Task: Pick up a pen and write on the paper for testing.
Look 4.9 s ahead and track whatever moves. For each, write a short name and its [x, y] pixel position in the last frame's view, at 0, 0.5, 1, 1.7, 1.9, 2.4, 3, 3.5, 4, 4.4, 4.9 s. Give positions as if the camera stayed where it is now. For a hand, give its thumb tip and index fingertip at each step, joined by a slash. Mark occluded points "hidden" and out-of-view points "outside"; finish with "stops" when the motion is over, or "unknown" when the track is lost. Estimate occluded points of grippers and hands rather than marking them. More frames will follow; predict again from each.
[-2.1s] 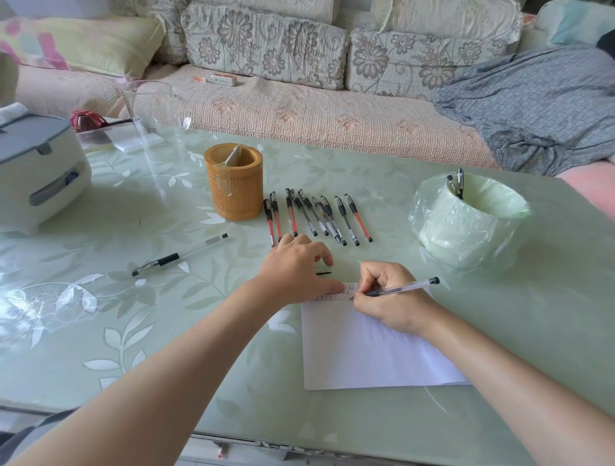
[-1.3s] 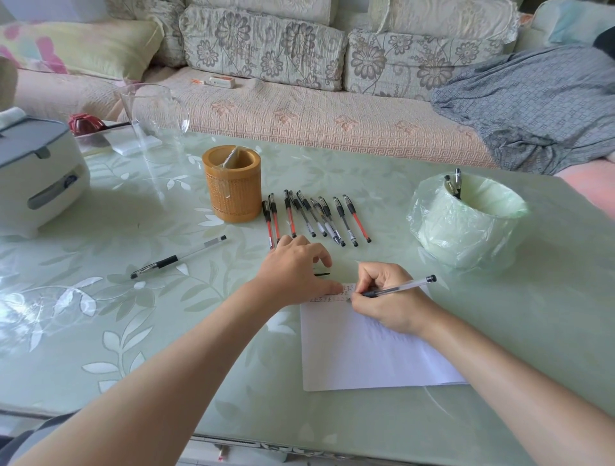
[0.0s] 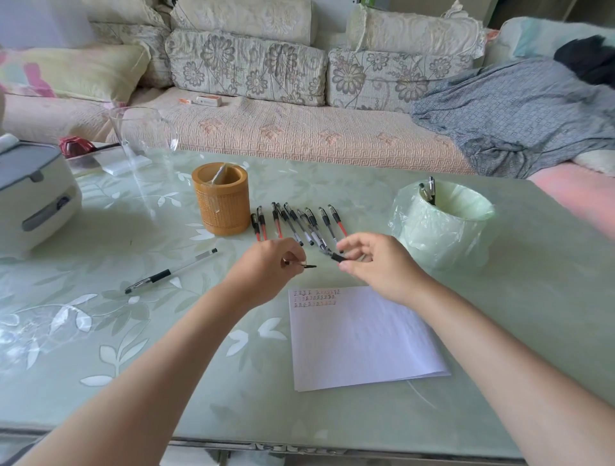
black gel pen: [342, 259] [339, 270] [339, 280] [315, 238] [331, 228] [326, 234] stops
black gel pen: [172, 271] [172, 271] [172, 271] [172, 271] [178, 269] [225, 256] [305, 262] [336, 275] [346, 279] [348, 279] [342, 276]
pen cap with black clip: [136, 285] [136, 285] [136, 285] [136, 285] [127, 289] hidden hidden [308, 275] [323, 277] [324, 275] [311, 267]
left hand: [300, 264]/[303, 259] [311, 271]/[313, 267] [329, 285]/[321, 288] [232, 244]/[233, 233] [187, 261]/[192, 246] [210, 250]/[223, 248] [296, 261]/[302, 250] [318, 277]/[316, 269] [329, 282]/[328, 274] [333, 283]/[328, 274] [314, 271]/[311, 263]
right hand: [341, 263]/[338, 249] [332, 268]/[323, 266] [309, 294]/[358, 283] [330, 257]/[328, 252] [343, 245]/[344, 235] [332, 245]/[335, 242] [311, 261]/[305, 258] [341, 272]/[331, 266] [330, 281]/[332, 285] [328, 274]/[333, 279] [345, 269]/[331, 257]

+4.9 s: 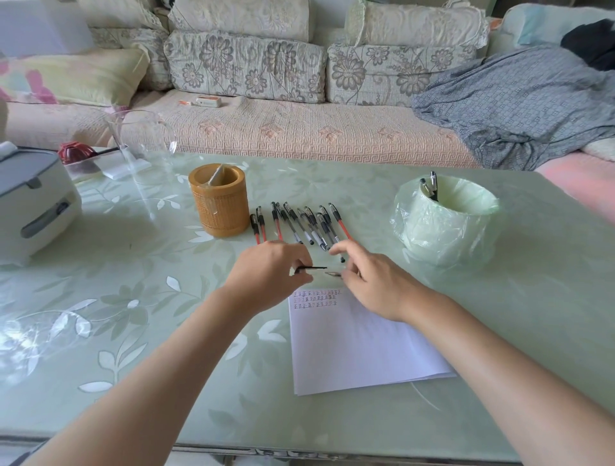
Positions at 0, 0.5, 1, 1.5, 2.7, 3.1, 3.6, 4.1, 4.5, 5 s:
black gel pen: [342, 276] [377, 258] [383, 282] [383, 286] [383, 288] [383, 290] [383, 289] [369, 263] [336, 262] [331, 267]
pen cap with black clip: [308, 268] [299, 276] [306, 275] [308, 275] [307, 274] [308, 275] [307, 275] [299, 278] [294, 261] [291, 270]
left hand: [313, 272]/[310, 263] [296, 277]/[302, 274] [333, 292]/[313, 267] [337, 292]/[314, 267] [335, 293]/[313, 266] [335, 292]/[314, 266] [335, 292]/[313, 265] [302, 278]/[307, 270] [299, 270]/[299, 260] [299, 278]/[301, 267]
right hand: [344, 269]/[330, 257] [347, 265]/[333, 266] [346, 295]/[355, 292] [343, 297]/[357, 296] [346, 300]/[359, 297] [343, 301]/[357, 299] [347, 303]/[360, 298] [354, 258]/[334, 243] [332, 265]/[329, 246] [323, 271]/[318, 266]

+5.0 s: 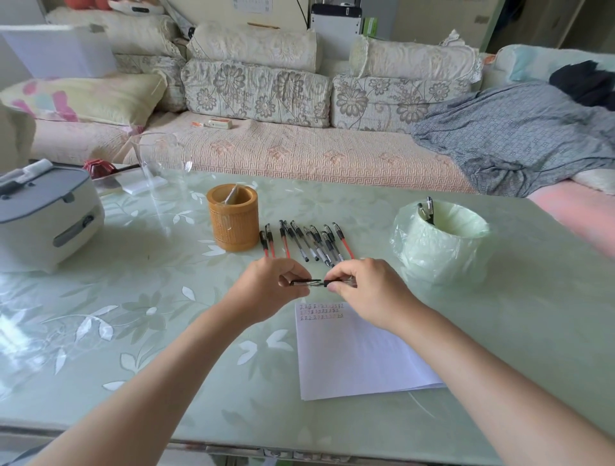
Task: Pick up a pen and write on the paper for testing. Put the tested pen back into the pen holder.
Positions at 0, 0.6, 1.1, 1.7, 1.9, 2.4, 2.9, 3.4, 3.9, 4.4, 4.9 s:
black gel pen: [336, 282] [333, 308] [308, 278] [304, 256] [302, 261] [297, 263] stops
red gel pen: [344, 241] [344, 241] [344, 241] [344, 241] [344, 241] [339, 236] [274, 244] hidden hidden hidden hidden
bunch of red gel pens: [274, 242] [274, 242] [274, 242] [274, 242] [274, 242] [274, 242] [274, 242] [259, 253] [265, 254] [235, 246] [238, 260]
left hand: [307, 291]/[310, 280] [326, 312]/[327, 329] [280, 263]/[282, 272] [269, 264]/[273, 252] [279, 268]/[285, 251] [290, 265]/[288, 252] [265, 264]/[270, 268] [233, 265]/[244, 243] [233, 265]/[235, 243] [216, 208]/[224, 199] [235, 215]/[247, 224]
right hand: [329, 284]/[325, 280] [305, 324]/[347, 315] [318, 289]/[309, 277] [312, 268]/[311, 266] [309, 260]/[313, 268] [351, 252]/[353, 253] [293, 262]/[288, 262] [244, 256]/[264, 256] [276, 282]/[279, 261] [236, 263]/[237, 261] [231, 263]/[223, 259]

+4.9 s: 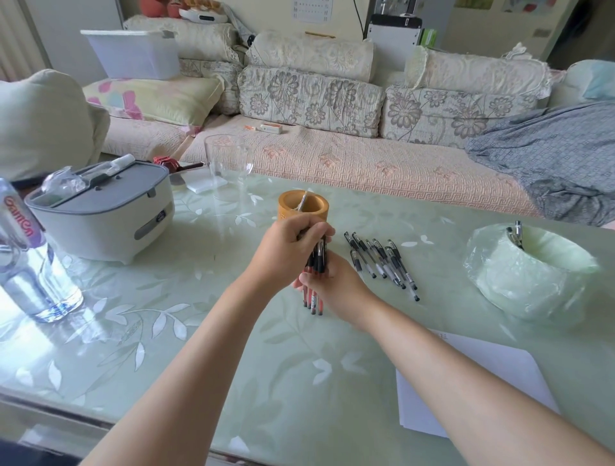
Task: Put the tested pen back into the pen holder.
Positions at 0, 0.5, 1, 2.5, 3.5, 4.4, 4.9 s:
bunch of red gel pens: [315, 272] [317, 274] [322, 164] [295, 195] stops
bunch of black gel pens: [366, 256] [366, 256] [366, 256] [366, 256] [355, 267] [338, 255] [332, 254]
left hand: [320, 225]/[332, 236] [325, 236]/[330, 239] [293, 227]/[285, 204] [301, 227]/[296, 225] [337, 269]/[344, 240] [310, 236]/[336, 219] [334, 233]/[348, 210]
right hand: [306, 274]/[300, 269] [306, 266]/[303, 273] [315, 155]/[313, 157] [349, 215]/[349, 195] [369, 278]/[367, 270] [348, 267]/[339, 262] [320, 267]/[315, 266]

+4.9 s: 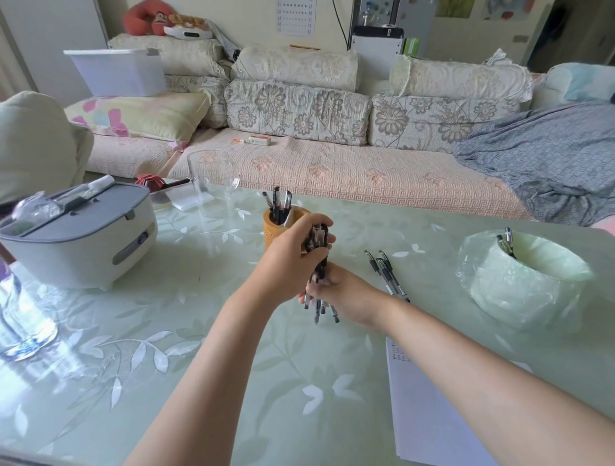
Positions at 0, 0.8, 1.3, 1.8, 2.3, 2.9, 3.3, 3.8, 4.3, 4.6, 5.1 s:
bunch of black gel pens: [319, 272] [319, 275] [328, 234] [321, 188] [308, 208] [299, 210] stops
small bunch of black gel pens: [389, 276] [389, 276] hidden hidden hidden [389, 274] [371, 276] [344, 269] [336, 272] [331, 276] [329, 181]
left hand: [320, 250]/[333, 226] [322, 244]/[333, 225] [272, 213]/[274, 195] [287, 245]/[276, 217] [295, 248]/[272, 217] [341, 271]/[340, 259] [347, 287]/[348, 259] [322, 257]/[334, 239] [330, 240]/[336, 237] [333, 240]/[339, 233] [286, 236]/[274, 209]
right hand: [308, 285]/[304, 285] [314, 278]/[305, 280] [322, 235]/[316, 229] [315, 188]/[314, 187] [302, 214]/[316, 210] [375, 277]/[388, 262] [387, 286]/[376, 275] [353, 279]/[345, 278] [323, 270]/[319, 267] [323, 270]/[318, 267] [327, 179]/[326, 177]

